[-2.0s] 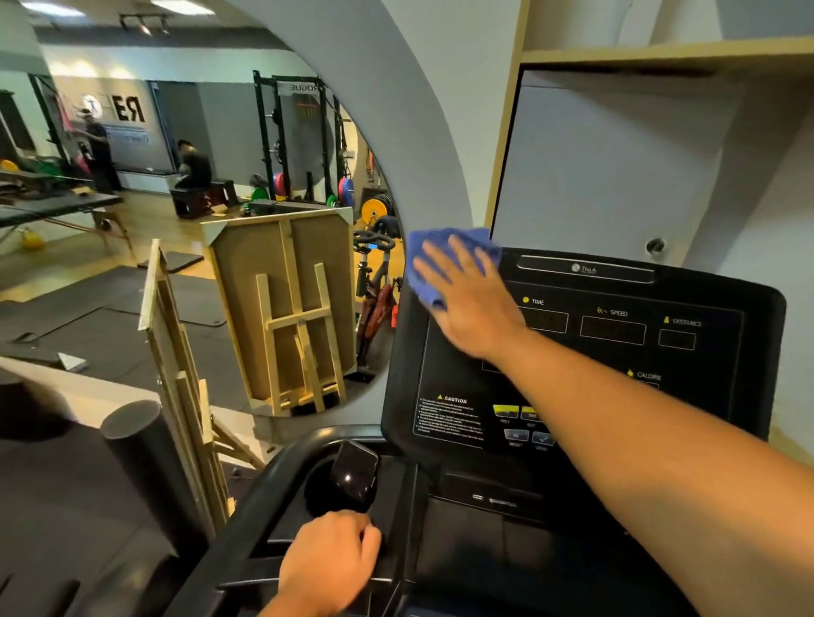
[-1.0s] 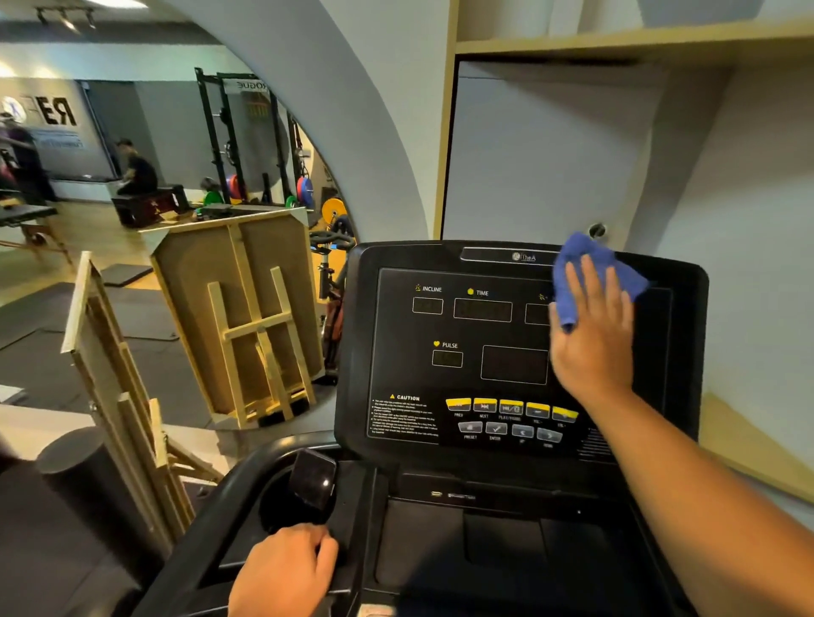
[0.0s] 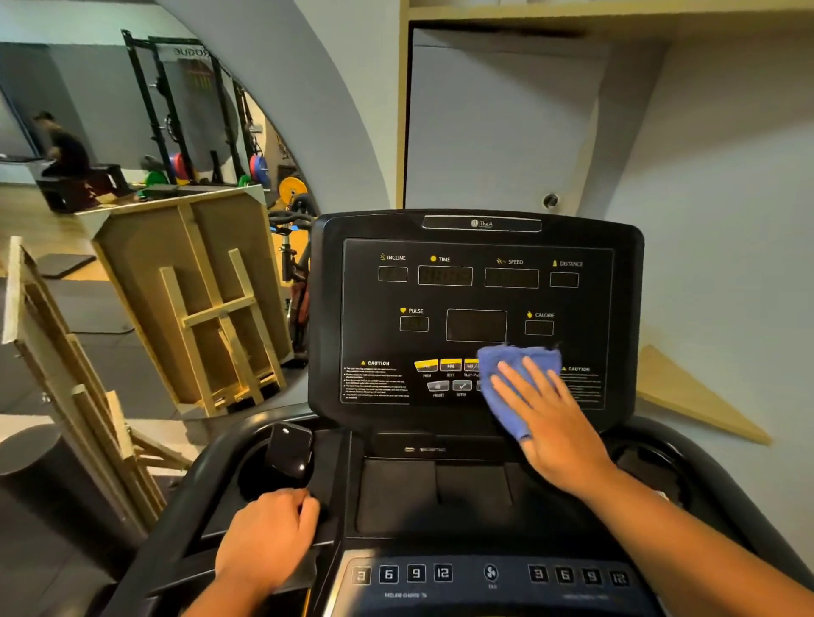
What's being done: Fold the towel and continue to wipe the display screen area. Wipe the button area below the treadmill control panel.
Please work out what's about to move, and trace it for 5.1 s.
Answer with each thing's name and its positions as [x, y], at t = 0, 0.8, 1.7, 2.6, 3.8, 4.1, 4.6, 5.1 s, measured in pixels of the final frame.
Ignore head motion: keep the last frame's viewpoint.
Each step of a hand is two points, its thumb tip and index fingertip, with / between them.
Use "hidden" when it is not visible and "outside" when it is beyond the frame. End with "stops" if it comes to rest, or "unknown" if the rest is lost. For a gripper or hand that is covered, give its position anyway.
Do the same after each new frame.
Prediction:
blue cleaning towel: [516, 382] [377, 423] [530, 398] [460, 263] [677, 557] [465, 585] [505, 584] [540, 587]
left hand: [308, 489]/[301, 519] [306, 494]/[297, 526] [309, 493]/[305, 527] [312, 487]/[307, 512] outside outside outside outside
right hand: [525, 430]/[501, 373] [390, 460]/[362, 427] [533, 448]/[511, 393] [415, 299]/[442, 253] [664, 557]/[653, 553] outside/[423, 574] [441, 616]/[468, 558] outside/[503, 578]

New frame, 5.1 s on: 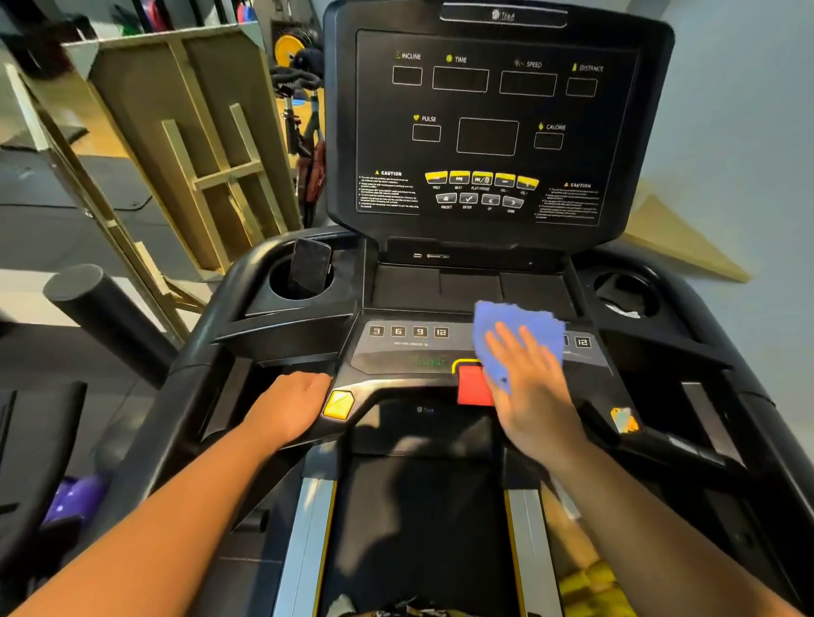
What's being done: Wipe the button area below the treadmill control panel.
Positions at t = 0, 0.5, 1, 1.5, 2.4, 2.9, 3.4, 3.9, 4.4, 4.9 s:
blue cleaning towel: [518, 341] [524, 355] [569, 366] [520, 377] [445, 386] [391, 336] [561, 374] [495, 332] [480, 347] [573, 369]
left hand: [315, 378]/[316, 408] [316, 376]/[314, 408] [315, 379]/[315, 410] [319, 375]/[321, 408] [448, 361]/[456, 348] [414, 359]/[418, 320] [588, 423]/[609, 370] [530, 351]/[512, 301] [502, 387]/[498, 336] [604, 419]/[617, 369]
right hand: [495, 379]/[489, 338] [510, 391]/[502, 356] [555, 409]/[545, 362] [495, 418]/[486, 375] [533, 354]/[517, 354] [601, 414]/[585, 408] [672, 417]/[668, 450] stops

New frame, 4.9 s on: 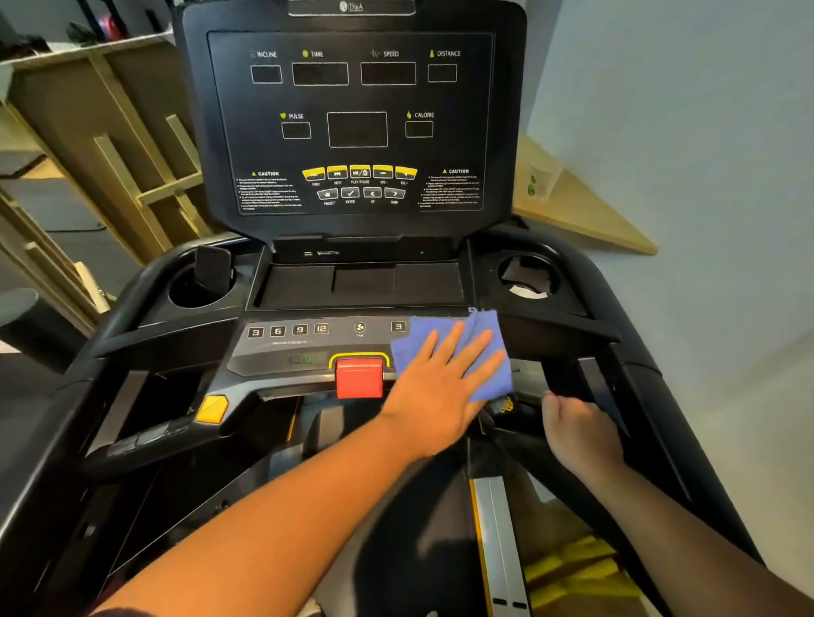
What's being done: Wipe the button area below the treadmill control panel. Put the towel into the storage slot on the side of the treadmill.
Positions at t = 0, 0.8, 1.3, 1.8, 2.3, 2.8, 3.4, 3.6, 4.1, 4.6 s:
blue cleaning towel: [453, 355] [314, 332] [330, 338] [368, 336] [299, 324] [403, 359] [371, 343] [481, 379] [570, 408] [576, 432]
left hand: [480, 401]/[495, 351] [349, 356]/[338, 319] [354, 376]/[357, 331] [410, 356]/[396, 310] [338, 332]/[319, 298] [418, 403]/[434, 362] [414, 371]/[400, 335] [520, 422]/[519, 379] [558, 350]/[570, 375] [555, 408]/[563, 379]
right hand: [554, 391]/[553, 433] [555, 393]/[552, 433] [555, 391]/[551, 435] [556, 392]/[551, 434] [554, 392]/[551, 435] [556, 389]/[551, 436] [558, 389]/[551, 432] [553, 395]/[541, 420] [616, 388]/[573, 386] [613, 428]/[599, 411]

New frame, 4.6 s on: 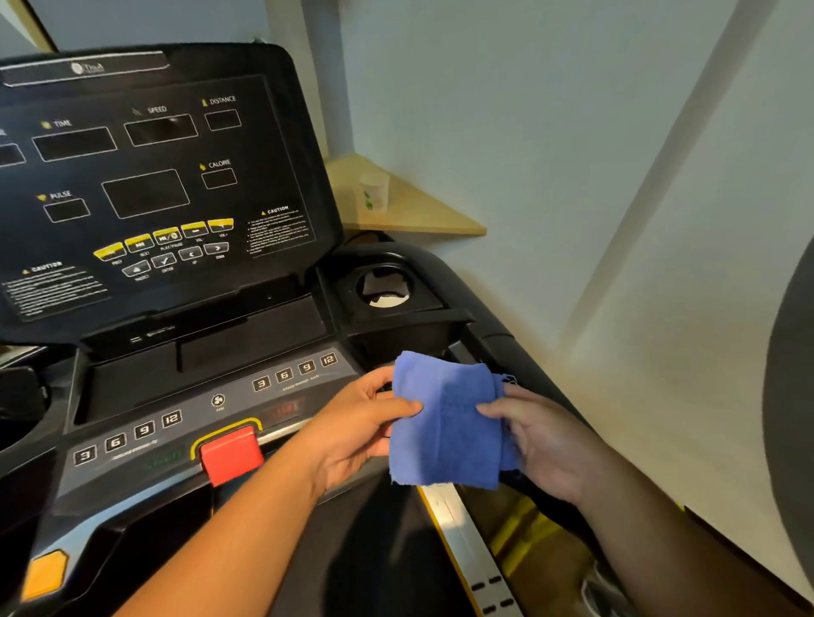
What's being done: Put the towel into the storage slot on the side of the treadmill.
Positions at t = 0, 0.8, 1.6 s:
blue cleaning towel: [448, 421] [464, 413] [464, 427]
left hand: [422, 408]/[425, 377] [459, 376]/[479, 346] [471, 397]/[466, 394]
right hand: [474, 406]/[462, 394] [494, 442]/[486, 425] [463, 443]/[470, 407]

